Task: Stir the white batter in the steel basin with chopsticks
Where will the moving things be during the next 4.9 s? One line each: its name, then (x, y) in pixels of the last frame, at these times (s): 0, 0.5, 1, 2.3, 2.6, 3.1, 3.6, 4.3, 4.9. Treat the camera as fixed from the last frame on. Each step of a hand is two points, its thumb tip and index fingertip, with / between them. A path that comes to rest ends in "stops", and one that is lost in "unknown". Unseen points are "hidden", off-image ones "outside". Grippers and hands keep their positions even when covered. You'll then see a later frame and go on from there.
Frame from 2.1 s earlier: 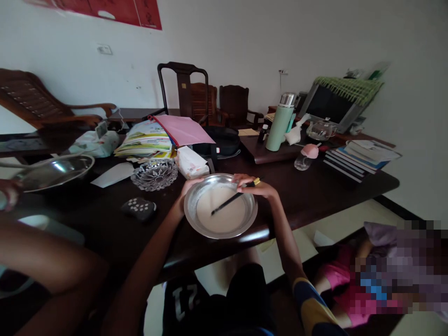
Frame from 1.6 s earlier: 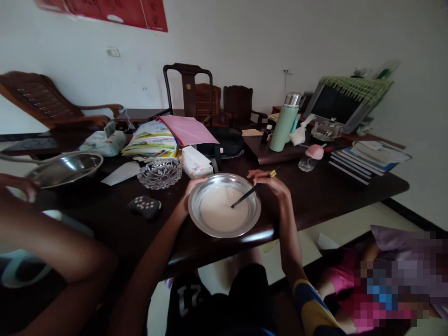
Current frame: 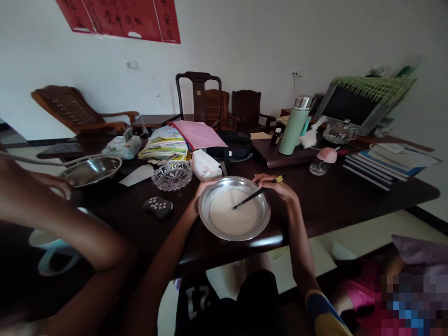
black chopsticks with gold ends: (257, 192) (255, 189) (248, 192) (247, 190) (261, 193) (256, 188) (249, 190) (251, 188) (247, 193)
right hand: (258, 185)/(260, 190) (256, 181)/(257, 185) (248, 189)/(249, 189) (249, 186)/(250, 188) (261, 184)/(262, 190) (257, 181)/(258, 185) (250, 187)/(250, 188) (252, 183)/(253, 186) (248, 189)/(248, 190)

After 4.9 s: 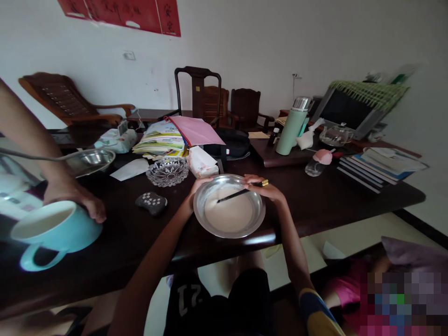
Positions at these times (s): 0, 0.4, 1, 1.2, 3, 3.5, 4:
black chopsticks with gold ends: (242, 191) (253, 196) (252, 196) (244, 196) (253, 188) stops
left hand: (215, 180)/(218, 180) (215, 181)/(217, 181) (215, 181)/(216, 182) (215, 180)/(216, 181) (72, 283)/(85, 265) (206, 178)/(214, 183) (106, 284)/(85, 268)
right hand: (243, 188)/(243, 188) (253, 188)/(254, 192) (253, 187)/(255, 192) (247, 191)/(247, 192) (253, 182)/(254, 186) stops

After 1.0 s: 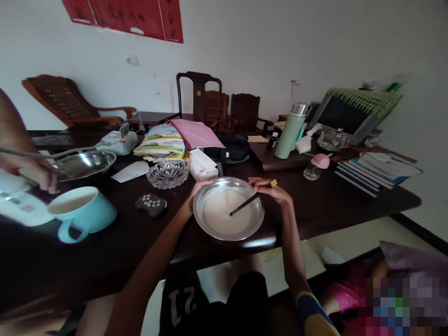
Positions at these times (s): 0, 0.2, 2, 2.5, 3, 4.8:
black chopsticks with gold ends: (253, 198) (244, 198) (253, 190) (252, 190) (253, 190) (242, 199)
left hand: (216, 183)/(217, 184) (216, 183)/(217, 183) (74, 282)/(87, 265) (207, 180)/(215, 185) (107, 285)/(87, 268) (213, 182)/(215, 179)
right hand: (253, 190)/(255, 194) (247, 193)/(247, 194) (253, 185)/(255, 188) (252, 185)/(253, 189) (252, 184)/(254, 187) (244, 195)/(245, 196)

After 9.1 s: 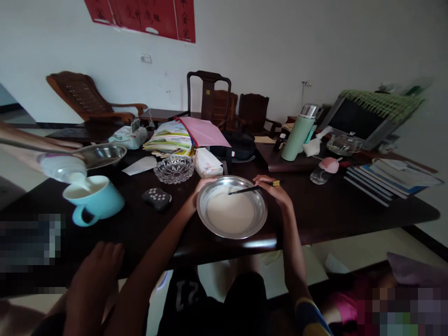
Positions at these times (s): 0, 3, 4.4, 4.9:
black chopsticks with gold ends: (253, 188) (249, 195) (253, 200) (256, 189)
right hand: (254, 182)/(255, 186) (251, 186)/(253, 192) (254, 191)/(256, 196) (257, 181)/(259, 187)

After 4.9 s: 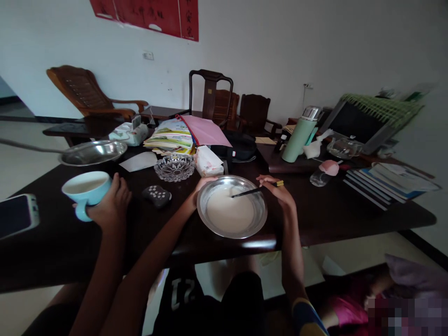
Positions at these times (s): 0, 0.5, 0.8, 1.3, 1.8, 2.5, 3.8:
black chopsticks with gold ends: (257, 189) (248, 189) (254, 197) (256, 190) (249, 189) (257, 190) (254, 199)

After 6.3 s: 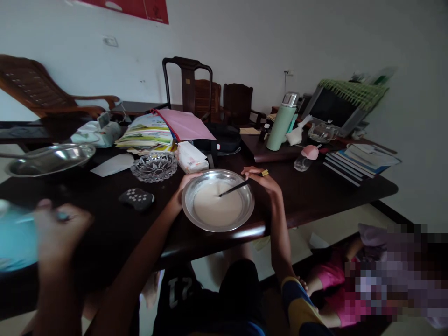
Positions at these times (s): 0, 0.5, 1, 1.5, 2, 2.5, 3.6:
black chopsticks with gold ends: (244, 184) (235, 183) (231, 190) (238, 188) (239, 186) (243, 187) (234, 188)
right hand: (244, 174)/(247, 182) (236, 176)/(237, 180) (233, 183)/(234, 185) (238, 179)/(241, 185) (239, 177)/(241, 182) (242, 177)/(245, 183) (236, 179)/(238, 184)

